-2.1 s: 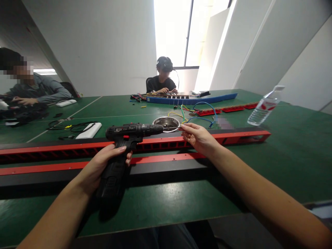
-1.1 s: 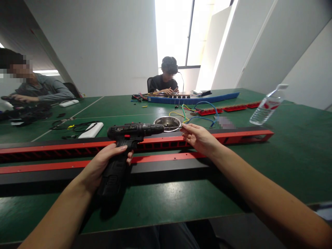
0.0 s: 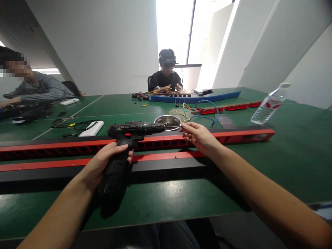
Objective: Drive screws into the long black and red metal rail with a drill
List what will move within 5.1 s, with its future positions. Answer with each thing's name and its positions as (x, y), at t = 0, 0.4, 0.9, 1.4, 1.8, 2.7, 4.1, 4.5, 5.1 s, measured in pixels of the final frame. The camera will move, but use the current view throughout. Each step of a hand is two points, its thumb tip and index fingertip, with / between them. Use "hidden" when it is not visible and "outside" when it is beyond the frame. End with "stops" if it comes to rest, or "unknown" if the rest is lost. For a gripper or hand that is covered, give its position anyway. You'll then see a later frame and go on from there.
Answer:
black cordless drill: (124, 149) (124, 148) (124, 149) (122, 148) (107, 135) hidden hidden hidden (126, 144)
small black screw: (181, 126) (182, 126) (181, 127) (180, 127) (174, 144) (175, 158) hidden hidden hidden
left hand: (131, 148)/(131, 149) (130, 148)/(131, 148) (131, 149)/(131, 148) (129, 147)/(128, 148) (112, 141)/(114, 135) unknown
right hand: (181, 125)/(183, 128) (182, 123)/(184, 127) (181, 125)/(184, 128) (179, 125)/(182, 130) (177, 145)/(174, 148) (179, 177)/(181, 162) (203, 173)/(199, 155) (186, 174)/(189, 158) (187, 119)/(186, 133)

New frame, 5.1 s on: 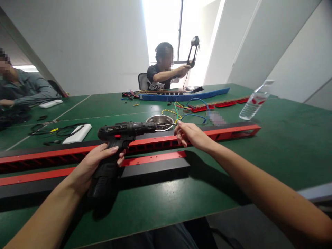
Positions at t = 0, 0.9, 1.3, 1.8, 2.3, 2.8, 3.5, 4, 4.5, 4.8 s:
black cordless drill: (114, 150) (113, 151) (109, 149) (116, 131) (168, 100) (172, 100) (175, 103) (140, 127) (114, 146) (119, 150)
long black and red metal rail: (88, 179) (88, 179) (88, 179) (88, 179) (89, 178) (89, 177) (90, 176) (84, 178) (83, 178) (81, 177)
small black screw: hidden (174, 125) (179, 137) (178, 154) (179, 158) (179, 158) (179, 158) hidden hidden hidden
left hand: (122, 150)/(122, 149) (122, 151)/(121, 150) (117, 157)/(115, 153) (117, 141)/(120, 130) (172, 123)/(160, 93) (169, 112)/(156, 95) (168, 113)/(156, 97) unknown
right hand: (178, 120)/(178, 134) (174, 122)/(176, 130) (178, 136)/(180, 140) (184, 156)/(179, 156) (183, 174)/(184, 162) (181, 174)/(180, 160) (179, 175)/(177, 159) (179, 175)/(180, 161) (180, 173)/(176, 157) (181, 140)/(178, 146)

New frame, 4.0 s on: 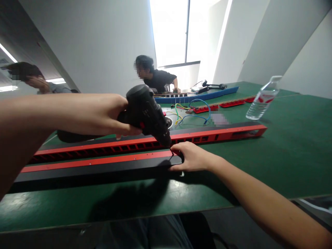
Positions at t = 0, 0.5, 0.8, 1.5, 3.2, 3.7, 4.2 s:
black cordless drill: (133, 127) (113, 142) (119, 147) (109, 144) stops
right hand: (171, 172)/(174, 159) (172, 170)/(171, 155) (174, 139)/(173, 145) (164, 128)/(167, 128) unknown

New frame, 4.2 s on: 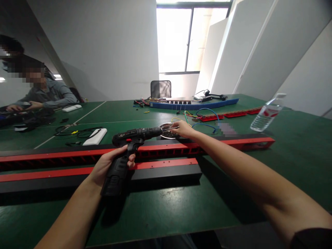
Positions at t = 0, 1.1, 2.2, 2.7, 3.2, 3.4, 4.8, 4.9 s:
long black and red metal rail: (94, 178) (94, 178) (94, 178) (98, 178) (103, 178) (104, 179) (119, 178) (119, 178)
small black screw: hidden (183, 135) (176, 141) hidden hidden hidden (186, 142) (185, 143)
left hand: (129, 149)/(132, 153) (130, 154)/(134, 157) (131, 151)/(135, 152) (127, 148)/(131, 150) (127, 151)/(129, 153) (128, 152)/(129, 154) (131, 160)/(133, 157) (131, 159)/(132, 153)
right hand: (171, 130)/(171, 131) (183, 132)/(183, 139) (175, 141)/(175, 145) (158, 187)/(169, 168) (181, 181)/(185, 164) (185, 181)/(189, 165) (184, 138)/(188, 145) (183, 140)/(187, 147)

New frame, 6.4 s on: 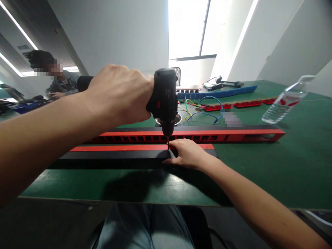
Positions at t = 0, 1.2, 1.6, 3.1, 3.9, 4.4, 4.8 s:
black cordless drill: (160, 97) (138, 93) hidden (112, 135) (121, 135) stops
long black and red metal rail: (115, 155) (105, 156) (105, 156) (88, 154) (106, 157) (113, 160) (113, 160)
left hand: (153, 111)/(145, 99) (136, 116)/(126, 97) unknown
right hand: (164, 164)/(169, 152) (169, 150)/(169, 149) (172, 142)/(172, 144) (173, 148)/(174, 152) (207, 144)/(207, 149) (173, 120)/(175, 121) (170, 121)/(168, 122)

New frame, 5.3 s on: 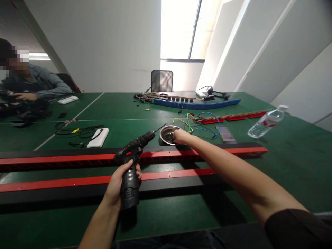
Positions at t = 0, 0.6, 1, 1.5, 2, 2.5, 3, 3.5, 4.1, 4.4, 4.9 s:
black cordless drill: (131, 162) (132, 162) (131, 163) (132, 163) (132, 163) (136, 166) (139, 169) (141, 171) stops
small black screw: hidden hidden hidden hidden hidden (183, 147) (193, 151) (195, 152) stops
left hand: (134, 162)/(137, 166) (134, 162)/(138, 166) (135, 163)/(139, 166) (135, 162)/(138, 165) (136, 163)/(138, 165) (140, 167)/(140, 168) (145, 171)/(144, 173) (147, 174)/(146, 176) stops
right hand: (175, 141)/(175, 141) (175, 138)/(175, 141) (172, 138)/(174, 140) (174, 138)/(173, 138) (172, 134)/(173, 138) (184, 146)/(183, 150) (195, 152)/(192, 154) stops

